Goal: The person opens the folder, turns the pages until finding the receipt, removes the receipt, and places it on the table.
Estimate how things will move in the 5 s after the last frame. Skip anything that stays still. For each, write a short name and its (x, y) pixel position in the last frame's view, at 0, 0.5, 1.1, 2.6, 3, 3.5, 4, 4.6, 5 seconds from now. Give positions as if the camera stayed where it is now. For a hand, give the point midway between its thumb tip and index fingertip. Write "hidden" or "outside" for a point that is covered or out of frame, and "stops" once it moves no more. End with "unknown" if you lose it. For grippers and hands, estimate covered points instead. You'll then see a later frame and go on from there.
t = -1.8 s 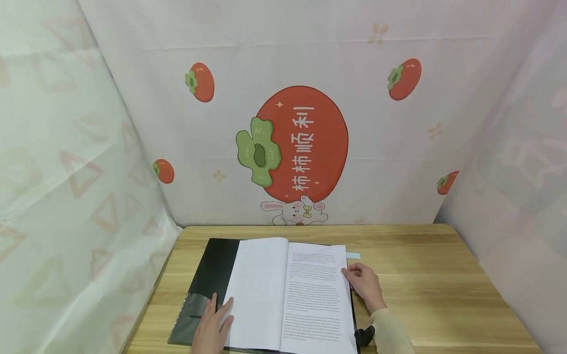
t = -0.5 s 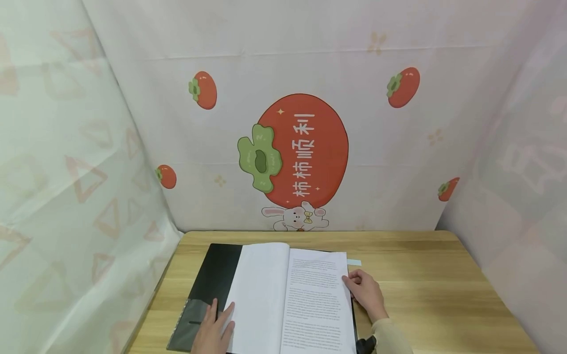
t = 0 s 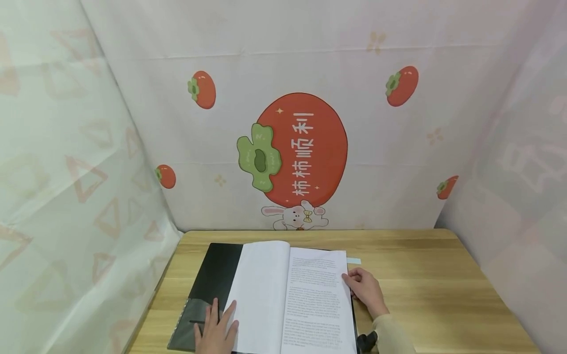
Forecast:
white sheet with small print: (317, 301) (318, 301) (318, 299) (305, 290) (302, 291) (300, 293) (300, 294) (290, 294) (285, 293)
left hand: (235, 317) (239, 309) (265, 303) (316, 314) (317, 315) (311, 319) (306, 323) (286, 318) (278, 318)
right hand: (347, 279) (346, 276) (342, 266) (305, 260) (299, 262) (294, 266) (315, 259) (351, 263) (356, 264)

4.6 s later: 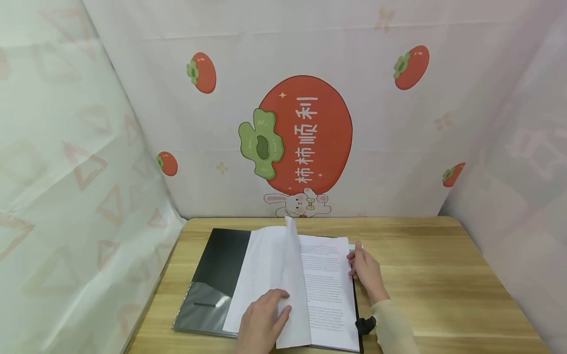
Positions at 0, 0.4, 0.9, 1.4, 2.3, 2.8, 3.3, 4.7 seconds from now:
white sheet with small print: (293, 282) (289, 281) (278, 283) (269, 284) (264, 284) stops
left hand: (289, 305) (281, 305) (265, 306) (255, 305) (244, 307) stops
right hand: (354, 252) (359, 253) (358, 255) (358, 256) (350, 264) (350, 265) (350, 265) (349, 259)

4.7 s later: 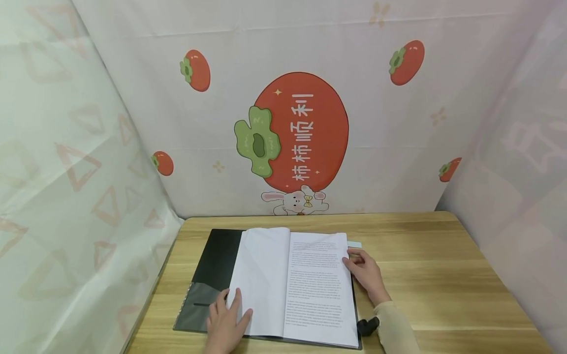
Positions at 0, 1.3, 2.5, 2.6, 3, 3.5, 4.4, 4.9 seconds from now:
white sheet with small print: (318, 286) (318, 283) (308, 283) (307, 283) (303, 282) stops
left hand: (245, 304) (245, 303) (266, 291) (275, 293) (300, 299) (305, 303) stops
right hand: (347, 256) (344, 253) (318, 251) (314, 252) (302, 255) (294, 259) (286, 261) (283, 262)

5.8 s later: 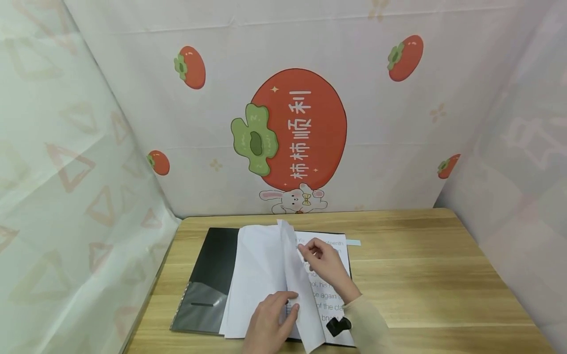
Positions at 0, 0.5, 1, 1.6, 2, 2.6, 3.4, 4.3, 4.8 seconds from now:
white sheet with small print: (298, 282) (284, 281) (271, 279) (262, 280) stops
left hand: (299, 304) (280, 298) (261, 292) (245, 294) (243, 296) (242, 296) (247, 296) stops
right hand: (301, 253) (331, 253) (348, 251) (347, 255) (348, 257) (348, 257) (347, 261) (343, 258) (331, 253)

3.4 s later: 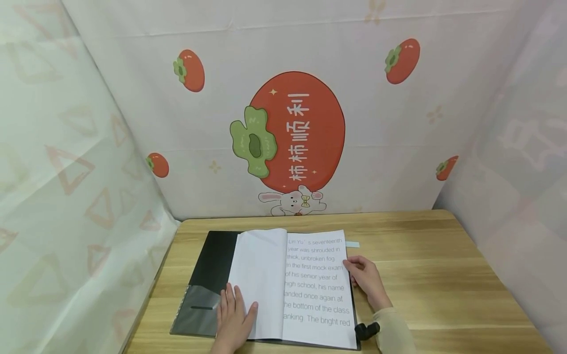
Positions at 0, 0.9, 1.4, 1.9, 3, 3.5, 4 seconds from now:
white sheet with large print: (316, 287) (316, 287) (311, 286) (304, 287) (302, 287) (299, 286) (287, 283)
left hand: (245, 298) (246, 300) (248, 297) (254, 287) (312, 305) (309, 308) (292, 305)
right hand: (345, 263) (342, 260) (329, 255) (311, 255) (293, 259) (291, 257) (314, 259)

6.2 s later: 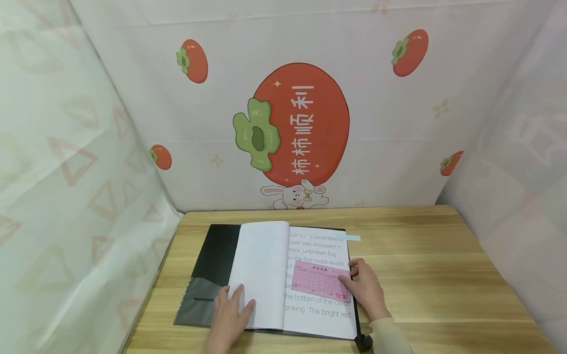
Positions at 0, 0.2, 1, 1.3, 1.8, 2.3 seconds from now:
pink paper receipt: (321, 281) (321, 281) (322, 277) (326, 283) (347, 282) (384, 283)
right hand: (347, 273) (347, 273) (349, 273) (349, 272) (369, 266) (406, 272)

